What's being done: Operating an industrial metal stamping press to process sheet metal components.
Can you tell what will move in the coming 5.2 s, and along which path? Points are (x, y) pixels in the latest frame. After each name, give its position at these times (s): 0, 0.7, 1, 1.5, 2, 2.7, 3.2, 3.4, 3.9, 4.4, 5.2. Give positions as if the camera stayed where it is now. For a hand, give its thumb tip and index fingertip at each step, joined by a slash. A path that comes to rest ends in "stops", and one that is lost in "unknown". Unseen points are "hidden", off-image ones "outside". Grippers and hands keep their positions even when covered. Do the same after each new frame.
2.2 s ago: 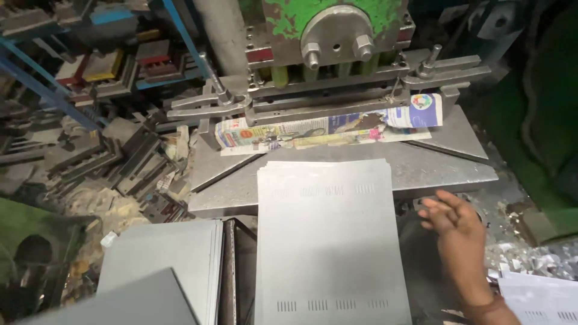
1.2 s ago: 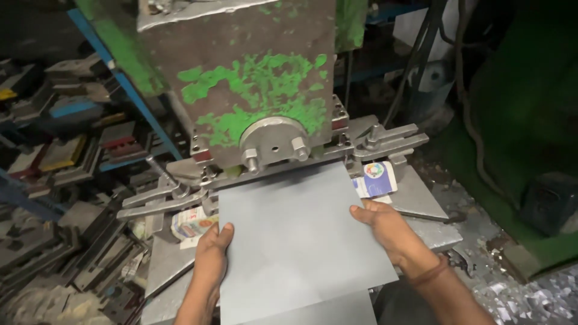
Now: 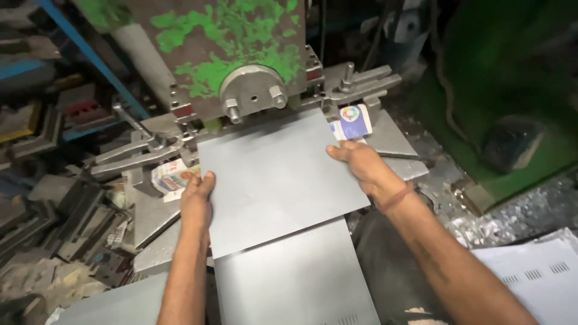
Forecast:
grey metal sheet: (275, 181) (231, 275) (279, 204) (274, 178) (272, 169) (271, 169) (281, 269) stops
grey metal sheet: hidden hidden hidden hidden hidden hidden hidden hidden (269, 195) (278, 164) (264, 188)
left hand: (211, 174)/(213, 173) (213, 208)/(226, 200) (221, 248)/(210, 236) (204, 204)/(215, 198) (205, 181)/(217, 179) unknown
right hand: (335, 147)/(338, 149) (279, 219)/(289, 230) (344, 185)/(335, 194) (334, 150)/(330, 163) (328, 134)/(319, 140) (336, 153)/(328, 151) (360, 223)/(359, 203) (302, 246)/(295, 241) (340, 187)/(329, 181) (327, 146)/(327, 150) (333, 187)/(334, 188)

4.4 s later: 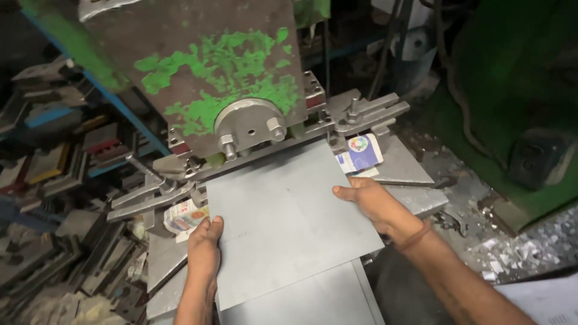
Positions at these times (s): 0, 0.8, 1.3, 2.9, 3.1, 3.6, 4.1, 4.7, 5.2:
grey metal sheet: (287, 219) (289, 230) (264, 304) (290, 215) (299, 210) (310, 267) (309, 314) stops
grey metal sheet: hidden hidden hidden hidden hidden hidden outside (289, 238) (280, 218)
left hand: (219, 216)/(225, 223) (221, 265)/(223, 250) (214, 257)/(222, 241) (224, 248)/(229, 234) (159, 289)/(157, 269) unknown
right hand: (338, 188)/(339, 192) (347, 233)/(349, 233) (304, 268)/(314, 265) (339, 182)/(339, 182) (342, 182)/(342, 185) (366, 273)/(362, 254) (298, 304)/(291, 288) (358, 226)/(346, 224) (336, 187)/(339, 190)

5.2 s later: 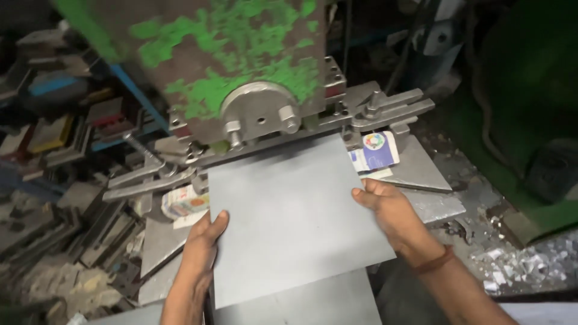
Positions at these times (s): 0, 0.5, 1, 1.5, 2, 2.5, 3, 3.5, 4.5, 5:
grey metal sheet: (291, 217) (291, 212) (291, 234) outside (306, 237) (295, 214) (302, 207) (295, 237) (278, 318) (278, 318)
left hand: (223, 215)/(228, 209) (225, 212)/(224, 202) (223, 248)/(223, 238) (215, 266)/(231, 252) (237, 258)/(248, 246) (225, 220)/(234, 211) (233, 214)/(237, 200) outside outside outside
right hand: (355, 188)/(358, 192) (354, 189)/(365, 193) (359, 235)/(372, 246) (295, 285)/(298, 272) (370, 199)/(359, 199) (355, 180)/(346, 181) (364, 176)/(362, 177) unknown

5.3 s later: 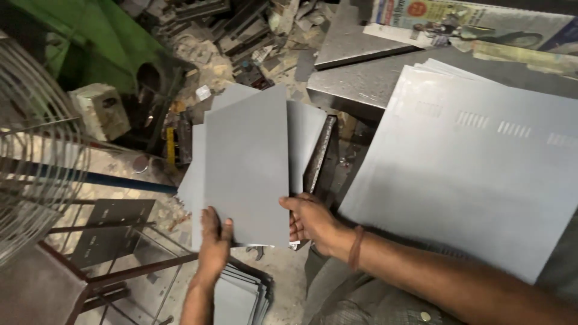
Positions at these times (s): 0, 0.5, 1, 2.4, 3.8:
grey metal sheet: (246, 172) (336, 178) (533, 161) (509, 88) (507, 107)
left hand: (229, 223)/(210, 209) (274, 211)/(255, 201) (422, 164)/(406, 145) (474, 26)/(464, 27) (434, 109)/(434, 102)
right hand: (284, 203)/(282, 216) (409, 210)/(415, 209) outside outside outside

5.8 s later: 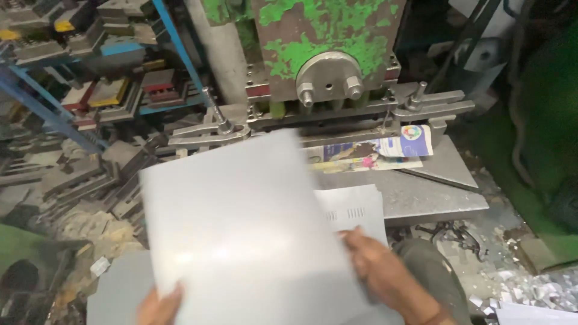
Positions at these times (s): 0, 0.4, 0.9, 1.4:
grey metal sheet: (248, 239) (340, 183) stops
left hand: (200, 279)/(201, 267) (280, 177)/(285, 184) (277, 166)/(282, 169) (278, 166)/(280, 165)
right hand: (358, 242)/(345, 235) (400, 183)/(393, 179) (393, 160)/(391, 159) (394, 161)/(394, 163)

